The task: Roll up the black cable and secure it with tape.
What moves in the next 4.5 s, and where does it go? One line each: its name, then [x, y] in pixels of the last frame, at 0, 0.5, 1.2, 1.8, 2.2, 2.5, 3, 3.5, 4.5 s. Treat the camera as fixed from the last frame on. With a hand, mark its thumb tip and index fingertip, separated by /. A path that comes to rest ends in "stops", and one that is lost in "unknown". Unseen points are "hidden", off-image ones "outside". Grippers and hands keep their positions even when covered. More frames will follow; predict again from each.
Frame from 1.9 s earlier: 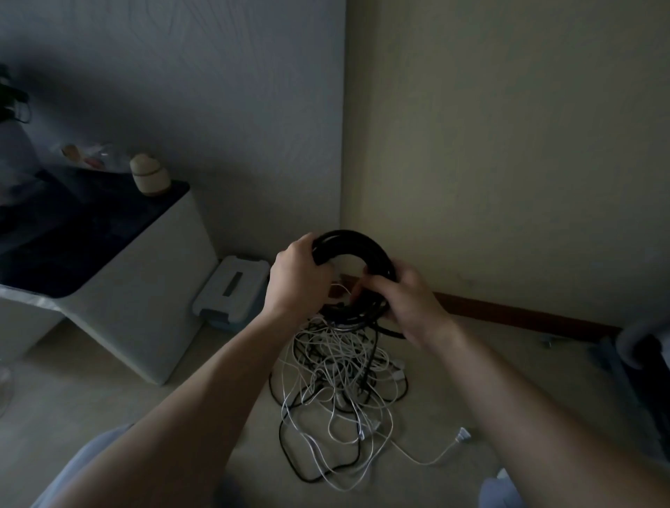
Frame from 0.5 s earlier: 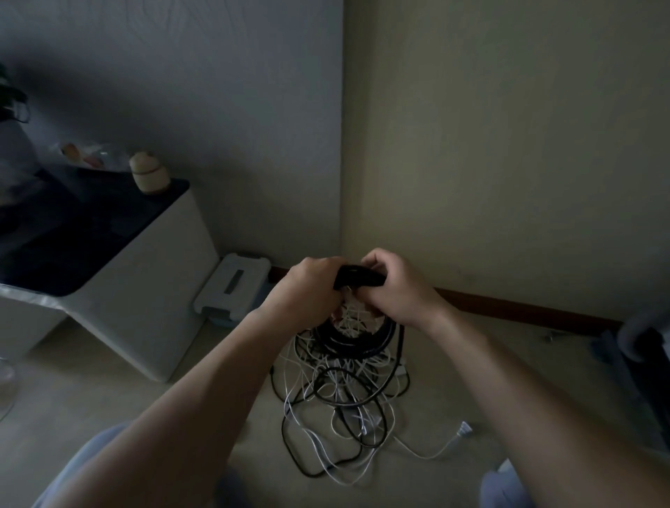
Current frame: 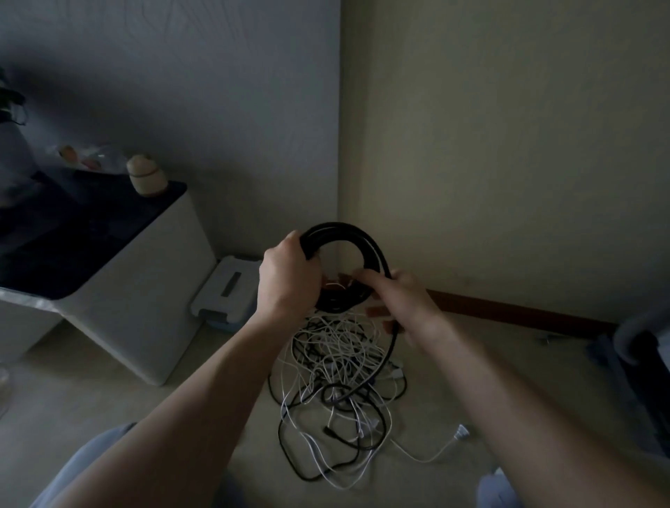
coiled black cable: [341, 267] [351, 273] [350, 324] [355, 283] [342, 264] [353, 272] [355, 312] [346, 261] [359, 255]
left hand: [308, 248]/[310, 246] [333, 285]/[338, 277] [344, 300]/[375, 262] [331, 258]/[327, 249] [313, 261]/[314, 264] [339, 275]/[346, 283] [347, 300]/[348, 284] [320, 235]/[317, 250] [345, 268]/[349, 284]
right hand: [351, 269]/[361, 287] [358, 262]/[358, 285] [341, 311]/[339, 299] [359, 289]/[369, 276] [345, 263]/[342, 274] [362, 256]/[377, 276] [347, 292]/[355, 291] [356, 269]/[354, 275] [359, 255]/[351, 277]

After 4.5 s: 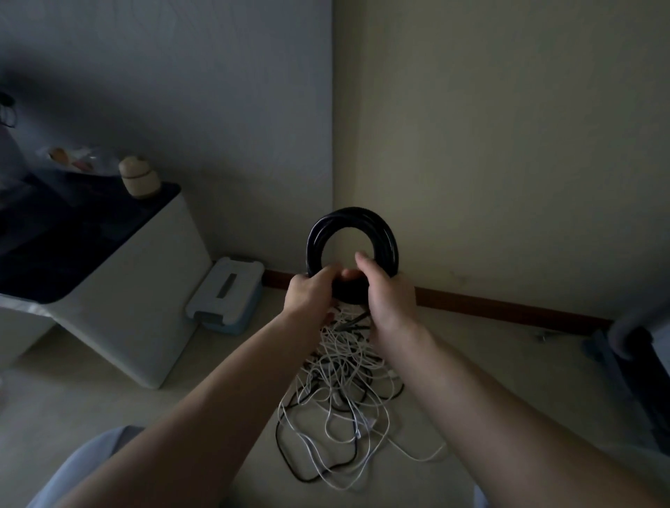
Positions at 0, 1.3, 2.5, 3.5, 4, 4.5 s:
coiled black cable: [353, 255] [337, 269] [343, 319] [329, 282] [309, 285] [275, 330]
left hand: [339, 268]/[343, 283] [298, 256]/[306, 248] [331, 292]/[334, 289] [308, 270]/[309, 277] [294, 288]/[298, 300] [223, 361]/[233, 375]
right hand: [352, 255]/[344, 277] [345, 267]/[343, 276] [345, 296]/[353, 299] [340, 283]/[333, 299] [321, 268]/[321, 280] [280, 307]/[291, 313]

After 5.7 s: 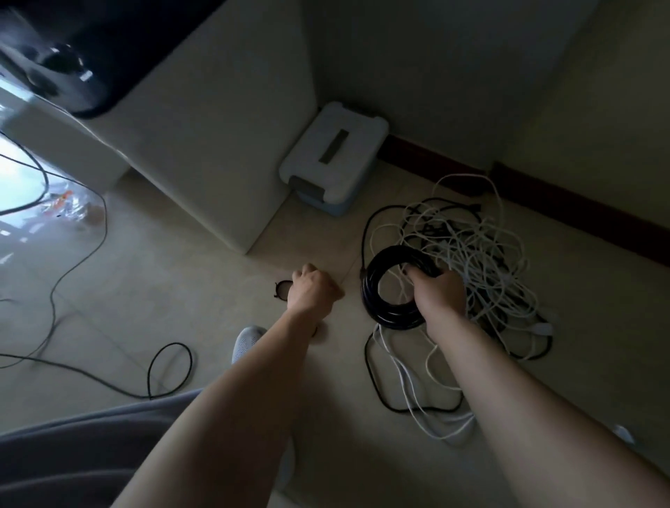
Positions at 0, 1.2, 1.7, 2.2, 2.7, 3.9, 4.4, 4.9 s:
coiled black cable: [402, 287] outside hidden hidden outside outside outside outside
left hand: [341, 291]/[336, 287] [639, 229]/outside unknown
right hand: [406, 263]/[419, 277] outside unknown

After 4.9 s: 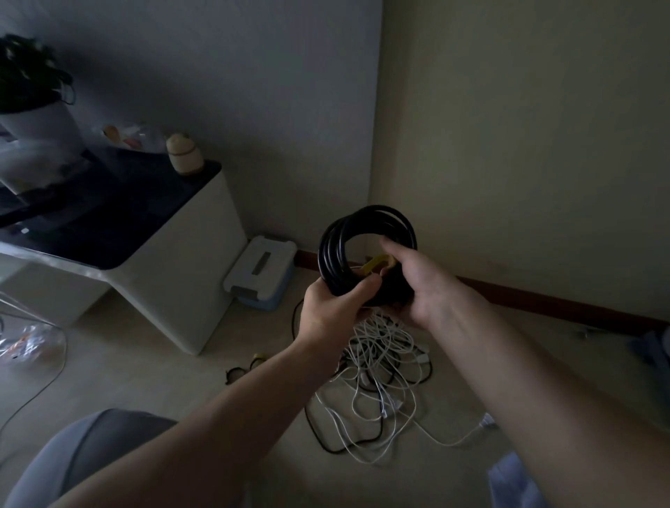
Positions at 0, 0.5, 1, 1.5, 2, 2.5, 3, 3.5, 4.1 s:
yellow tape strap: [377, 263] [378, 263] [386, 275] [379, 266] [366, 263] [372, 275] [369, 278] [363, 275] [355, 271]
left hand: [377, 279]/[373, 273] [372, 272]/[368, 273] [374, 277]/[371, 277] [373, 271]/[368, 275] [363, 273]/[360, 270] [371, 279]/[363, 276] [371, 284]/[366, 279] [362, 281]/[363, 277] [356, 274]/[357, 278]
right hand: [372, 237]/[364, 264] [367, 251]/[363, 266] [364, 264]/[371, 272] [379, 251]/[405, 228] [395, 238]/[404, 250] [385, 276]/[352, 260] [369, 297]/[367, 279] [371, 287]/[357, 283] [358, 288]/[353, 274]

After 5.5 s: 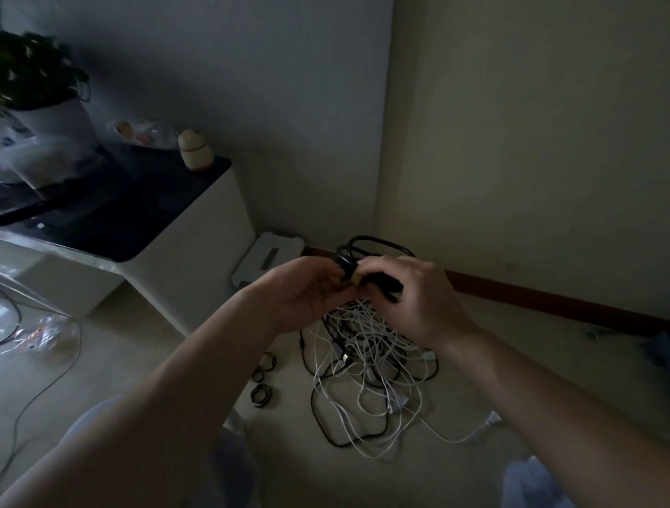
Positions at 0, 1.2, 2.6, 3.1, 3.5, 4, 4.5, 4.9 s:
coiled black cable: [375, 269] [376, 278] [360, 304] [364, 299] [370, 289] [369, 287] [365, 318] [370, 307]
yellow tape strap: [357, 277] [350, 259] [349, 275] [355, 279] [365, 266] [363, 260] [373, 283] [388, 276]
left hand: [342, 280]/[360, 277] [351, 274]/[365, 274] [346, 263]/[346, 258] [354, 264]/[347, 245] [364, 280]/[370, 248] [370, 272]/[367, 246] [372, 298]/[375, 273] [364, 259]/[362, 247]
right hand: [368, 286]/[357, 270] [378, 275]/[362, 257] [365, 286]/[363, 265] [369, 285]/[367, 260] [375, 271]/[383, 256] [371, 271]/[368, 237] [362, 305]/[370, 294] [360, 294]/[371, 296]

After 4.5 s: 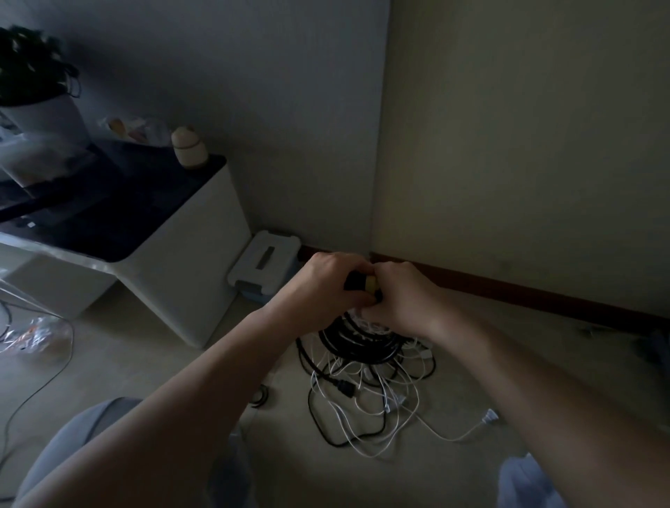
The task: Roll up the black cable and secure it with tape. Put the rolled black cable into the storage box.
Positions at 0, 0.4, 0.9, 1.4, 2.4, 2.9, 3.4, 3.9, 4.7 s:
coiled black cable: [362, 318] [368, 307] [384, 255] [362, 260] [366, 262] [352, 254] [364, 270] [402, 313] [359, 286]
yellow tape strap: [371, 283] [386, 276] [430, 245] [405, 256] [405, 252] [383, 246] [397, 259] [425, 308] [376, 282]
left hand: [370, 298]/[372, 273] [361, 259]/[360, 247] [341, 239]/[370, 264] [355, 265]/[358, 272] [352, 265]/[363, 270] [338, 260]/[344, 264] [360, 280]/[366, 285] [396, 324]/[382, 331] [291, 288]/[280, 276]
right hand: [360, 305]/[367, 295] [357, 295]/[369, 297] [398, 236]/[415, 269] [372, 245]/[369, 265] [373, 245]/[368, 265] [408, 232]/[375, 268] [367, 255]/[376, 279] [411, 312]/[420, 317] [370, 287]/[370, 295]

